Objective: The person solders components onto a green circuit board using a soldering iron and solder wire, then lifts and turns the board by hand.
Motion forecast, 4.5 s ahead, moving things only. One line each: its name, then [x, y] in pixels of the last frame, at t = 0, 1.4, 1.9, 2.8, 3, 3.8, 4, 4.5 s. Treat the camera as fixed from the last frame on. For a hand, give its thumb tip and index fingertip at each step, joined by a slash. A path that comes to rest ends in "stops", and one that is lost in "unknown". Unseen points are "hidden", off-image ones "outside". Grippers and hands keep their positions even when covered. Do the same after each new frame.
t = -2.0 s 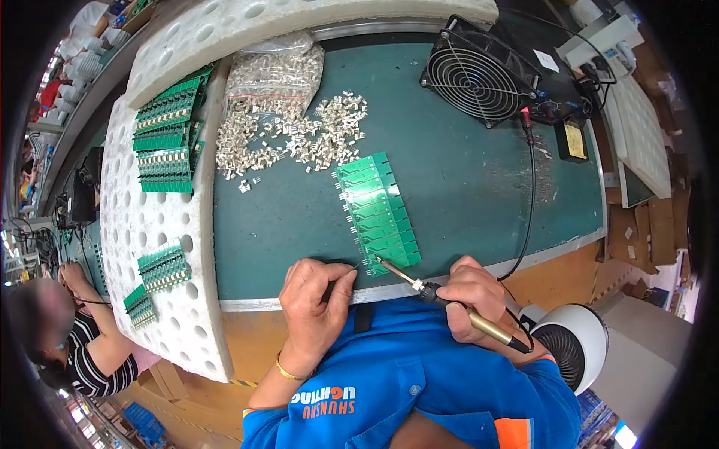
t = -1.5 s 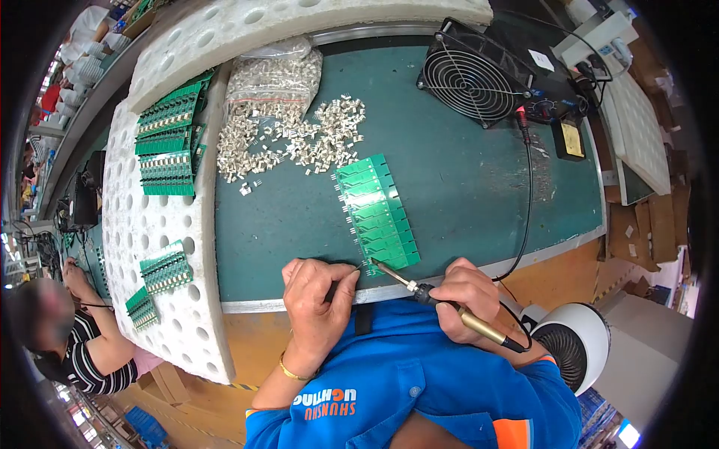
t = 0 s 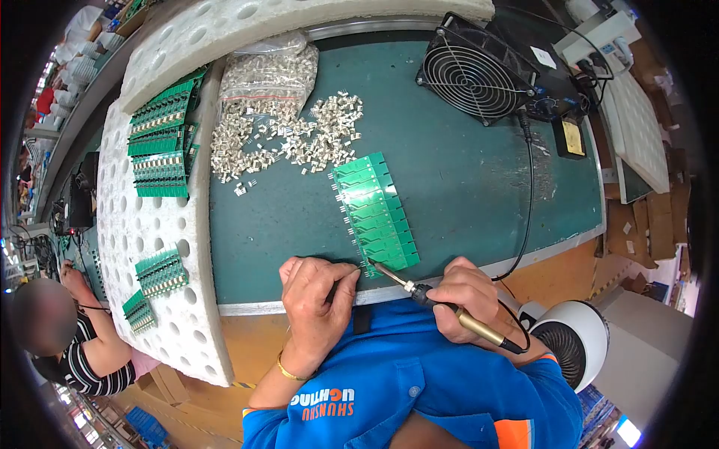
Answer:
soldering iron with gold handle: [444, 304] [433, 324] [429, 329] [434, 331] [432, 332] [431, 328] [435, 327] [451, 320]
thin solder wire: [359, 268] [362, 269] [363, 269] [362, 267] [359, 268] [359, 267] [355, 265] [345, 283]
left hand: [353, 274]/[349, 272] [355, 273]/[353, 270] [355, 270]/[353, 269] [353, 270]/[351, 269] [351, 272]/[348, 270] [352, 270]/[348, 269] [348, 269]/[343, 268] [344, 282]/[331, 288]
right hand: [429, 304]/[432, 294] [414, 345]/[426, 311] [410, 347]/[423, 315] [419, 333]/[428, 315] [419, 334]/[427, 316] [423, 322]/[427, 314] [428, 320]/[431, 313] [442, 325]/[447, 308]

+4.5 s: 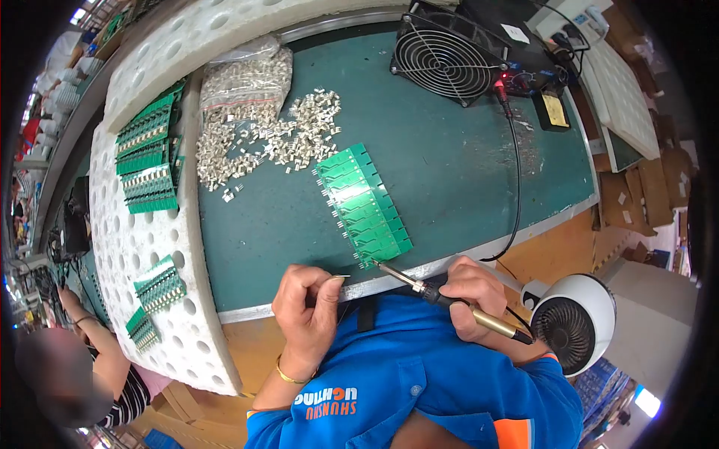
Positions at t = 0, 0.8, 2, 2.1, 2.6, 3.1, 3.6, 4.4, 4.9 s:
soldering iron with gold handle: [449, 302] [444, 303] [443, 299] [443, 300] [444, 306] [443, 312] [439, 315] stops
thin solder wire: [339, 276] [353, 271] [355, 269] [355, 269] stops
left hand: [338, 275]/[326, 283] [348, 276]/[346, 276] [349, 274]/[348, 272] stops
right hand: [441, 308]/[444, 291] [431, 300]/[436, 289] [431, 299]/[435, 287] [431, 299]/[436, 287] [431, 307]/[436, 294] [429, 317]/[434, 299] [424, 326]/[431, 302] stops

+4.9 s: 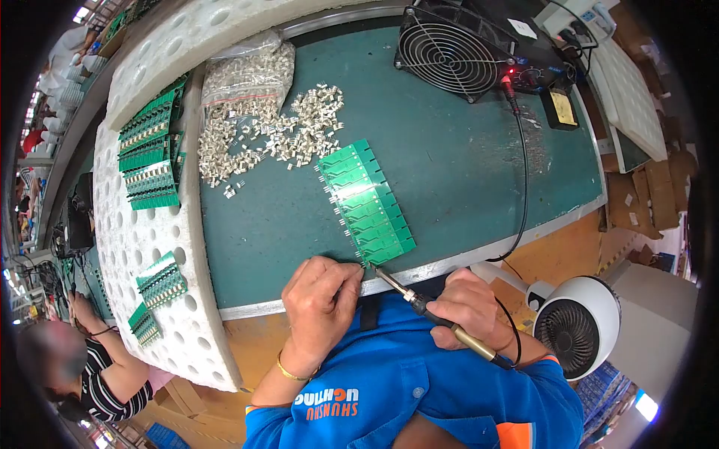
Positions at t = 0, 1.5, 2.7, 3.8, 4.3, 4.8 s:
soldering iron with gold handle: [439, 318] [437, 286] [434, 260] [465, 287] [464, 287] [470, 288]
thin solder wire: [363, 267] [323, 267] [331, 257] [330, 249] stops
left hand: [355, 274]/[355, 271] [331, 263]/[327, 257] [359, 254]/[360, 254] [362, 247]/[362, 246] stops
right hand: [423, 331]/[430, 306] [427, 318]/[427, 283] [434, 301]/[416, 253] [468, 314]/[447, 288] [467, 316]/[445, 289] [470, 319]/[455, 292]

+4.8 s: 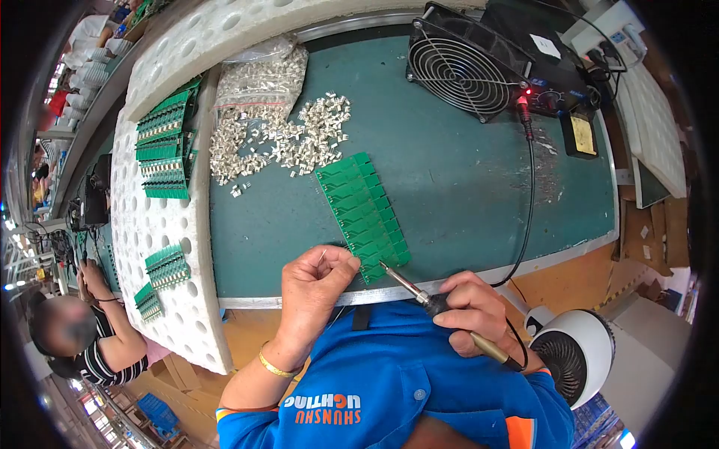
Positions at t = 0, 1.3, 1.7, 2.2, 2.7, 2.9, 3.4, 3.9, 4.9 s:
green circuit board panel: [363, 217] [363, 220] [361, 222] [364, 233] [402, 222] [404, 221] [392, 223] [382, 220] [365, 224]
soldering iron with gold handle: [449, 317] [453, 316] [450, 283] [429, 259] [463, 250] [467, 250] [459, 247] [448, 240] [427, 240]
thin solder wire: [321, 259] [317, 261] [312, 266] [314, 280] [302, 250] [332, 258] [324, 254] [314, 260] [316, 259]
small white connector: hidden hidden hidden hidden [340, 258] [341, 257] [346, 262] [351, 269] hidden
left hand: [354, 262]/[353, 260] [352, 263]/[351, 260] [346, 271]/[343, 265] [350, 284]/[349, 278] [316, 252]/[314, 243] [339, 260]/[336, 248] [346, 260]/[342, 255] [348, 269]/[349, 254] [347, 274]/[343, 239]
right hand: [443, 347]/[435, 317] [462, 348]/[442, 318] [433, 325]/[435, 292] [398, 274]/[410, 258] [423, 261]/[444, 250] [431, 259]/[451, 249] [422, 259]/[444, 247] [409, 252]/[429, 239] [396, 250]/[412, 235]

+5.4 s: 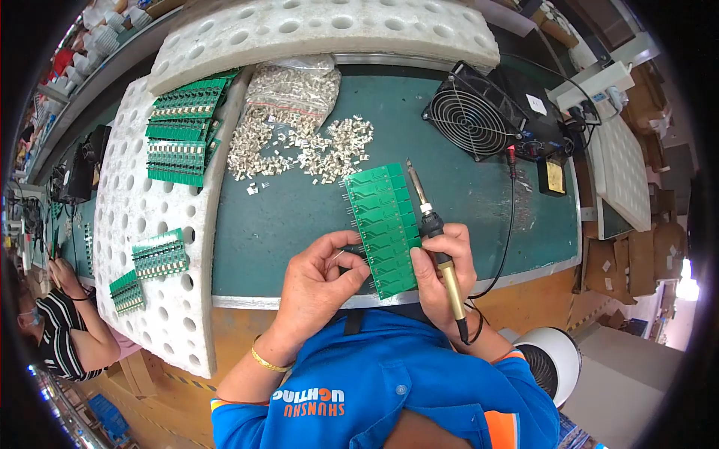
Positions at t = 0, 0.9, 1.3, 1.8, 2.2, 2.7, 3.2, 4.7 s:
soldering iron with gold handle: [437, 245] [441, 240] [446, 238] [441, 239] [434, 243] [440, 245] [423, 241] [439, 298]
left hand: [366, 269]/[360, 240] [366, 265]/[361, 237] [369, 265]/[365, 237] [371, 262]/[366, 237] [370, 266]/[365, 242] [373, 267]/[366, 238] [350, 264]/[342, 235] [352, 257]/[346, 261]
right hand: [409, 251]/[424, 242] [415, 246]/[429, 235] [421, 244]/[436, 231] [415, 245]/[429, 235] [409, 243]/[421, 237] [416, 242]/[426, 237] [407, 242]/[412, 229] [423, 296]/[422, 288]

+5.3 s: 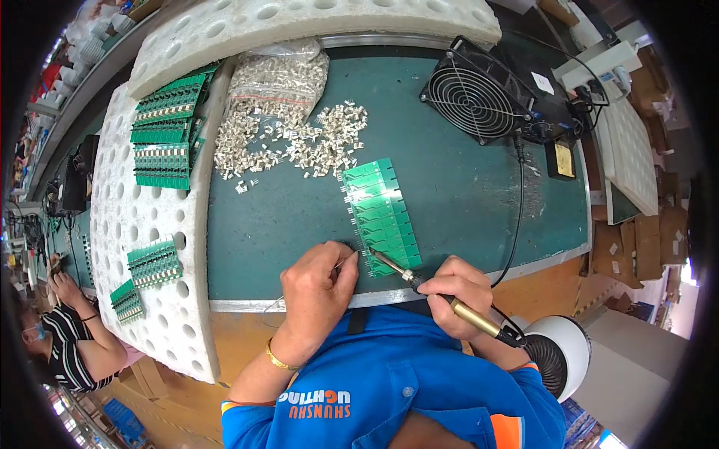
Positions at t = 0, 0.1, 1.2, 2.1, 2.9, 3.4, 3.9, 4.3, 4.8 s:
soldering iron with gold handle: [445, 296] [445, 296] [432, 314] [431, 314] [431, 313] [437, 312] [435, 294] [425, 260] [434, 262]
thin solder wire: [346, 259] [347, 260] [356, 259] [356, 258] [357, 255] [342, 260] [344, 250] [339, 241] [344, 225]
left hand: [351, 255]/[346, 260] [351, 256]/[346, 260] [353, 259]/[349, 263] [356, 260]/[353, 262] [355, 259]/[351, 262] [346, 256]/[342, 260] [344, 253]/[337, 256] [339, 244]/[333, 244] [361, 223]/[362, 222]

